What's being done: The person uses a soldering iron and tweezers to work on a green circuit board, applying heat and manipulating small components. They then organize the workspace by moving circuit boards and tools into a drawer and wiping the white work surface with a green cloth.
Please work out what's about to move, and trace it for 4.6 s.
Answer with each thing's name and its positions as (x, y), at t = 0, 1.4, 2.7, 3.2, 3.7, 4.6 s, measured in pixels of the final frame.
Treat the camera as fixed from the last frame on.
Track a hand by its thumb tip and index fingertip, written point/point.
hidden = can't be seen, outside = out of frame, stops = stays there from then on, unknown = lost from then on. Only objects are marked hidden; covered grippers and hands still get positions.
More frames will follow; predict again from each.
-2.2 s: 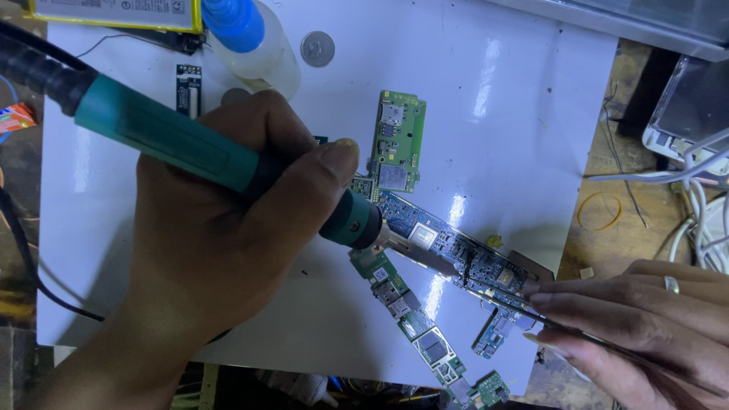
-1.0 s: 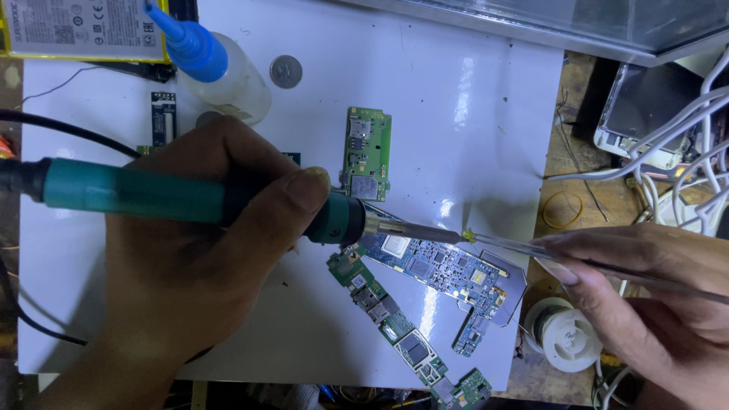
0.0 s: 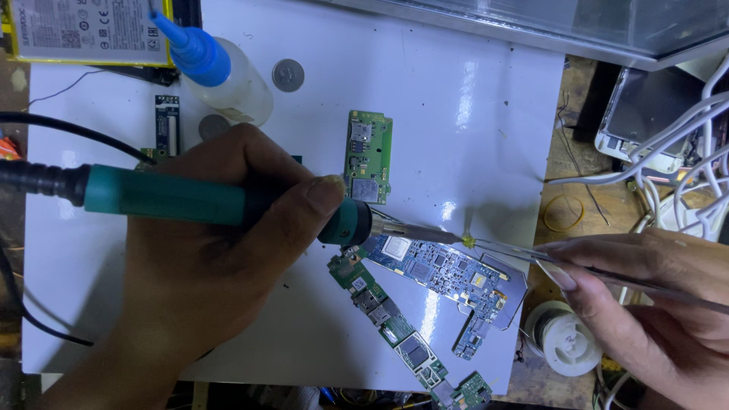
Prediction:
teal soldering iron: (231, 205) (212, 211) stops
left hand: (325, 189)/(302, 204) (301, 190)/(276, 220) (303, 188)/(281, 222) (309, 186)/(283, 220) (308, 187)/(282, 224) (303, 187)/(278, 220)

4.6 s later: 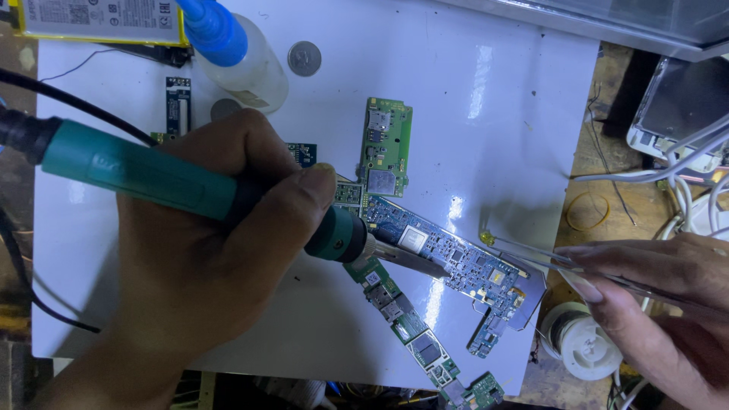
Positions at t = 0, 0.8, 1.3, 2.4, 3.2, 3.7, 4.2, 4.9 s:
teal soldering iron: (222, 197) (216, 202) outside outside hidden hidden hidden hidden
metal tweezers: (613, 279) (615, 282) (666, 310) outside outside outside outside outside
solder wire spool: (583, 343) (583, 343) (583, 343) (583, 343) (583, 343) (583, 343) (583, 343) (505, 355)
left hand: (316, 176)/(288, 210) (311, 179)/(284, 213) outside/(119, 366) outside unknown
right hand: (599, 292)/(593, 252) (596, 295)/(593, 255) (644, 300)/(639, 279) outside outside outside outside outside

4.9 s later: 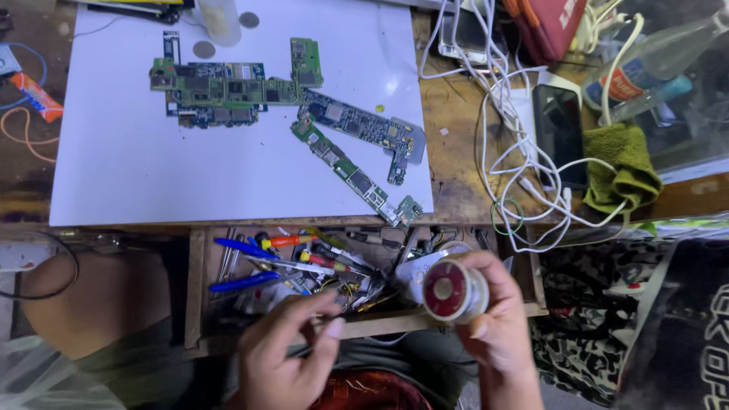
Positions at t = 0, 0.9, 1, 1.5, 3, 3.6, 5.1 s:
solder wire spool: (454, 292) (415, 377) (418, 368) (401, 319) (489, 249) hidden (466, 258)
plastic film marked PRIVACY: (416, 273) (416, 273) (416, 273) (416, 273) (436, 272) (428, 309) (441, 303)
left hand: (334, 320)/(328, 291) (352, 317)/(353, 304) (352, 308)/(352, 296) (383, 360)/(383, 347) (346, 328)/(334, 317) (343, 375)/(331, 371) (256, 272)/(250, 261)
right hand: (478, 322)/(458, 262) (450, 391)/(401, 341) (457, 372)/(406, 327) (402, 352)/(415, 293) (460, 279)/(489, 254) (442, 269)/(459, 254) (436, 194)/(437, 159)

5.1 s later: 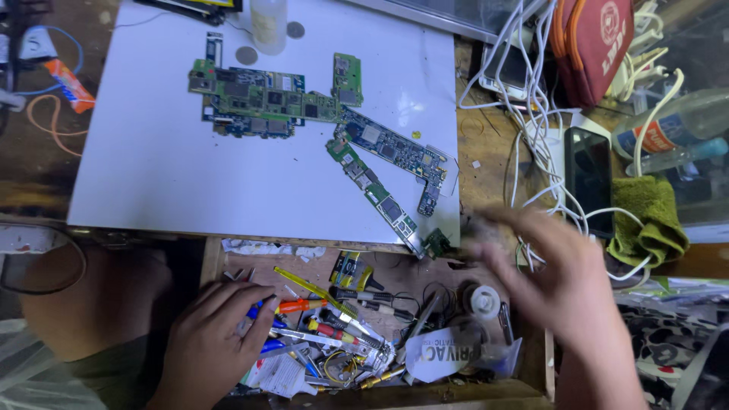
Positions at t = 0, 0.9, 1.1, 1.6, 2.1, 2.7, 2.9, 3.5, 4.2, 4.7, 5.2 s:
long blue circuit board: (396, 149) (406, 152) (411, 166) (414, 192) (453, 208) (434, 281) (407, 287) (362, 314) (420, 296) (416, 293) (394, 289)
green L-shaped circuit board: (285, 102) (292, 109) (299, 120) (280, 145) (293, 213) (413, 304) (376, 328) (352, 334) (386, 284) (376, 274) (364, 268)
squarish blue circuit board: (255, 107) (255, 107) (255, 107) (255, 107) (255, 107) (255, 107) (255, 107) (258, 139) (363, 395) (374, 363) (363, 338)
left hand: (273, 304)/(268, 291) (267, 144)/(263, 97) (289, 137)/(295, 92) (285, 179)/(273, 134) (306, 273)/(277, 231) (429, 397)/(422, 369) (357, 324)/(350, 308) (273, 189)/(240, 120) outside/(338, 383) outside/(361, 369) (358, 394)/(339, 357)
right hand: (477, 251)/(482, 214) (426, 179)/(418, 120) (442, 196)/(436, 145) (460, 197)/(450, 192) (496, 235)/(490, 225) (428, 351)/(428, 323) (400, 347)/(400, 328) (374, 367)/(368, 347) (396, 378)/(393, 331) (404, 379)/(389, 335) (383, 376)/(377, 346)

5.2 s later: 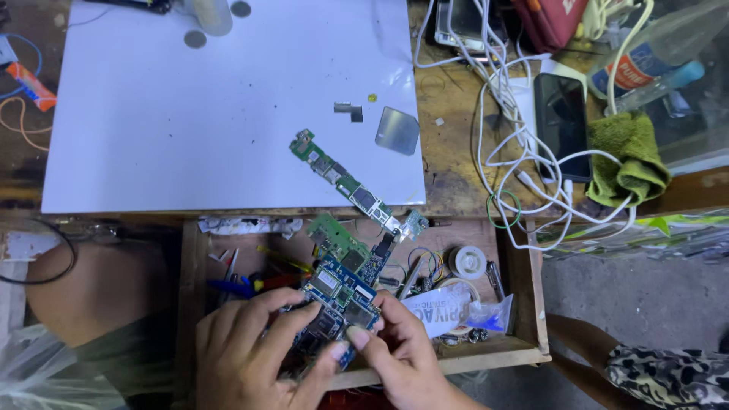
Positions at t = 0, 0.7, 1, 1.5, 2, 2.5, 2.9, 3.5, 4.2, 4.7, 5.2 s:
long blue circuit board: (374, 264) (269, 270) (266, 257) (246, 287) (195, 294) (173, 256) (298, 228) (398, 301) hidden hidden hidden
green L-shaped circuit board: (345, 251) (232, 288) (227, 274) (220, 300) (161, 320) (160, 324) (265, 292) (375, 352) (382, 290) (386, 314) (375, 393)
squarish blue circuit board: (336, 305) (279, 294) (280, 283) (258, 306) (231, 332) (274, 345) (295, 295) (363, 325) hidden hidden hidden
red pouch with orange trim: (551, 16) (551, 16) (551, 16) outside (676, 124) (366, 291) (400, 324) (409, 289) (419, 302) (427, 310) (411, 339)
left hand: (327, 350)/(304, 316) (281, 305)/(271, 271) (276, 304)/(267, 272) (265, 306)/(258, 275) (237, 332)/(224, 300) (266, 346)/(240, 312) (327, 307)/(310, 297) (395, 344)/(364, 319) (382, 381)/(372, 371) (361, 375)/(347, 345) (391, 323)/(386, 305)
right hand: (358, 338)/(352, 313) (350, 284)/(336, 260) outside outside (652, 249)/(631, 253) (358, 346)/(354, 347) (382, 345)/(380, 342) (406, 337)/(405, 327) (419, 334)/(421, 320) (428, 343)/(426, 327) (411, 360)/(410, 356)

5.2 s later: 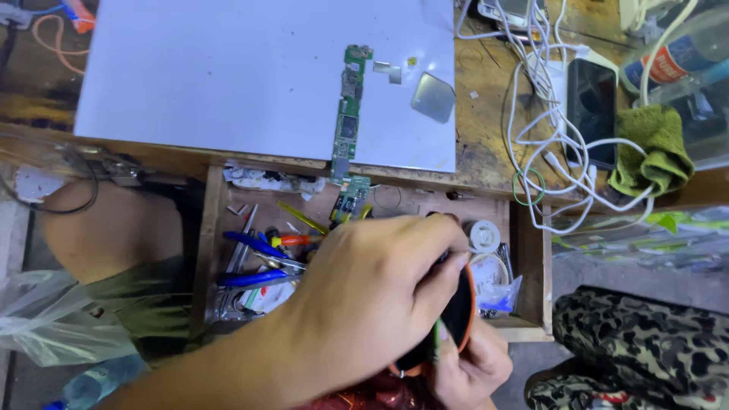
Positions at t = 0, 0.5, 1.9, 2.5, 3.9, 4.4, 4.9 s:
narrow green circuit board: (349, 120) (349, 120) (343, 119) (434, 282) hidden hidden hidden
red pouch with orange trim: (444, 298) (465, 288) (453, 287) (439, 286) (483, 259) (489, 239) (476, 241)
left hand: (458, 265)/(451, 248) (438, 324)/(441, 233) (344, 166)/(321, 141) (390, 359)/(395, 325) (486, 331)/(456, 318) (454, 314)/(459, 289) (510, 304)/(497, 291)
right hand: (438, 321)/(436, 318) (472, 311)/(476, 291) (468, 309)/(472, 294) (454, 305)/(454, 296) (493, 291)/(489, 275) (517, 265)/(502, 267) (492, 311)/(502, 287)

